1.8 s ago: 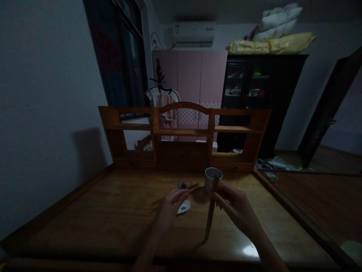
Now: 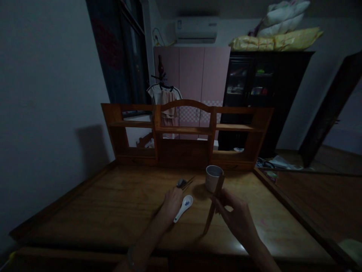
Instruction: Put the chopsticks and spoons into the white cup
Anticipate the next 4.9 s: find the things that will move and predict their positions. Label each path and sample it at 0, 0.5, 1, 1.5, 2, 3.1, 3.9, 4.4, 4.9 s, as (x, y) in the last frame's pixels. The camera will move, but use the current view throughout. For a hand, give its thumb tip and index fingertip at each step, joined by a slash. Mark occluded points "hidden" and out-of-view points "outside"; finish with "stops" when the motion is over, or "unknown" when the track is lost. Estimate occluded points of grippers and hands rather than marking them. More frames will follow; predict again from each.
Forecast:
bunch of wooden chopsticks: (214, 204) (214, 198) (215, 198) (216, 200) (217, 200) (179, 192) (215, 187) (216, 200) (220, 197)
left hand: (183, 197)/(183, 199) (186, 193)/(184, 195) (214, 207)/(216, 205) (215, 213)/(218, 212) (217, 214)/(219, 214) (175, 197)/(174, 197) (212, 197)/(218, 190) (217, 213)/(223, 207) (221, 216)/(224, 214)
right hand: (215, 198)/(214, 200) (214, 193)/(214, 193) (216, 198)/(214, 196) (218, 199)/(217, 204) (219, 199)/(217, 203) (181, 182)/(182, 186) (217, 182)/(212, 168) (217, 196)/(216, 197) (221, 198)/(220, 198)

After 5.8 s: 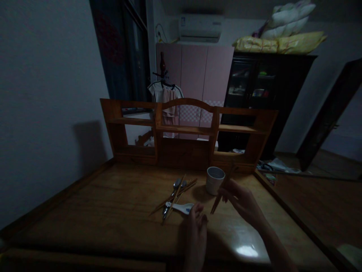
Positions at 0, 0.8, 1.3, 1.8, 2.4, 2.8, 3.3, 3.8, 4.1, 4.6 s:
bunch of wooden chopsticks: (223, 189) (217, 159) (215, 161) (212, 159) (211, 162) stops
left hand: (203, 215)/(200, 205) (202, 216)/(204, 207) (203, 219)/(205, 207) (208, 221)/(214, 222) (210, 220)/(215, 221) (200, 210)/(201, 224) (183, 184)/(179, 186) (180, 187)/(179, 190) (179, 184)/(177, 188) (179, 181)/(177, 186)
right hand: (222, 191)/(221, 188) (215, 164)/(216, 165) (213, 168)/(214, 168) (213, 167)/(215, 167) (221, 154)/(219, 157) (196, 184)/(200, 196) (187, 197)/(191, 205) (191, 191)/(185, 184) (192, 194)/(186, 180) (192, 194)/(184, 184)

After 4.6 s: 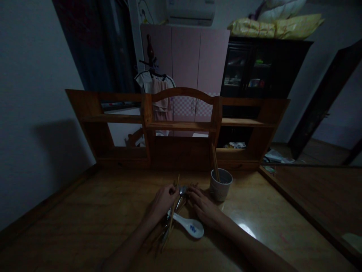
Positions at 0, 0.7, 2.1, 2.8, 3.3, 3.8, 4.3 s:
bunch of wooden chopsticks: (172, 212) (178, 217) (175, 219) (167, 187) (177, 175) (181, 177) (195, 186)
left hand: (178, 189)/(176, 195) (182, 196)/(178, 200) (184, 205)/(181, 204) (170, 178)/(170, 179) (182, 183)/(183, 178) (186, 187)/(188, 185) (191, 196)/(196, 195)
right hand: (196, 205)/(186, 193) (198, 201)/(190, 194) (200, 199)/(195, 197) (200, 199)/(196, 196) (198, 198)/(194, 193) (196, 197)/(190, 193) (198, 190)/(196, 186)

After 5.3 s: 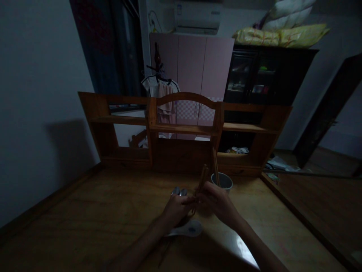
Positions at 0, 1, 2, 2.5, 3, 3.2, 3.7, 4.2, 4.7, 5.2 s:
bunch of wooden chopsticks: (200, 189) (198, 186) (201, 189) (200, 190) (245, 157) (235, 168) (227, 169) (225, 168) (222, 167) (222, 168)
left hand: (197, 205)/(200, 204) (197, 206)/(200, 205) (196, 207)/(200, 207) (196, 205)/(198, 200) (174, 180)/(184, 191) (175, 180)/(184, 192) (175, 180)/(182, 192) (175, 181)/(182, 193) (180, 185)/(183, 198) (173, 178)/(175, 179)
right hand: (200, 195)/(199, 196) (197, 192)/(196, 196) (200, 192)/(198, 187) (202, 183)/(204, 185) (250, 151)/(248, 152) (237, 162)/(236, 163) (228, 166)/(229, 169) (225, 166)/(224, 167) (221, 169)/(220, 170) (233, 164)/(232, 158)

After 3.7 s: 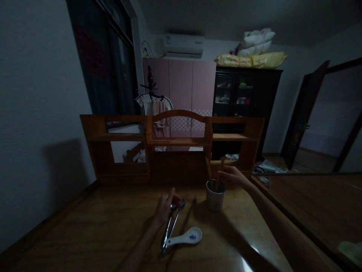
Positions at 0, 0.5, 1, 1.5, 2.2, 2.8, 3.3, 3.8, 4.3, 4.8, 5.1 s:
left hand: (174, 190)/(181, 201) (174, 191)/(180, 202) (179, 194)/(182, 206) (171, 188)/(173, 189) (175, 195)/(175, 194) (179, 202)/(179, 196) (179, 202)/(179, 199) stops
right hand: (219, 173)/(221, 175) (217, 172)/(217, 174) (214, 176)/(213, 177) (223, 170)/(221, 165) unknown

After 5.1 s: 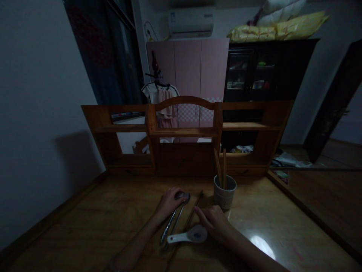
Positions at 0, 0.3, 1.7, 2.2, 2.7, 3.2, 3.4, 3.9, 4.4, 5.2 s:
pair of wooden chopsticks: (189, 221) (189, 221) (189, 221) (189, 221) (189, 221) (191, 216) (188, 211) (179, 193) (186, 188) (194, 186)
left hand: (185, 198)/(184, 193) (185, 198)/(184, 194) (185, 198)/(184, 194) (185, 198)/(184, 194) (193, 202)/(192, 201) (193, 212)/(193, 212) (192, 209)/(190, 209) (180, 182)/(182, 187) (186, 182)/(187, 181) (196, 195)/(197, 192)
right hand: (197, 209)/(202, 226) (196, 209)/(201, 226) (196, 210)/(201, 227) (197, 210)/(201, 227) (196, 210)/(201, 226) (197, 210)/(200, 225) (196, 211)/(201, 225) (197, 210)/(203, 227) (197, 207)/(196, 205) (199, 203)/(195, 201)

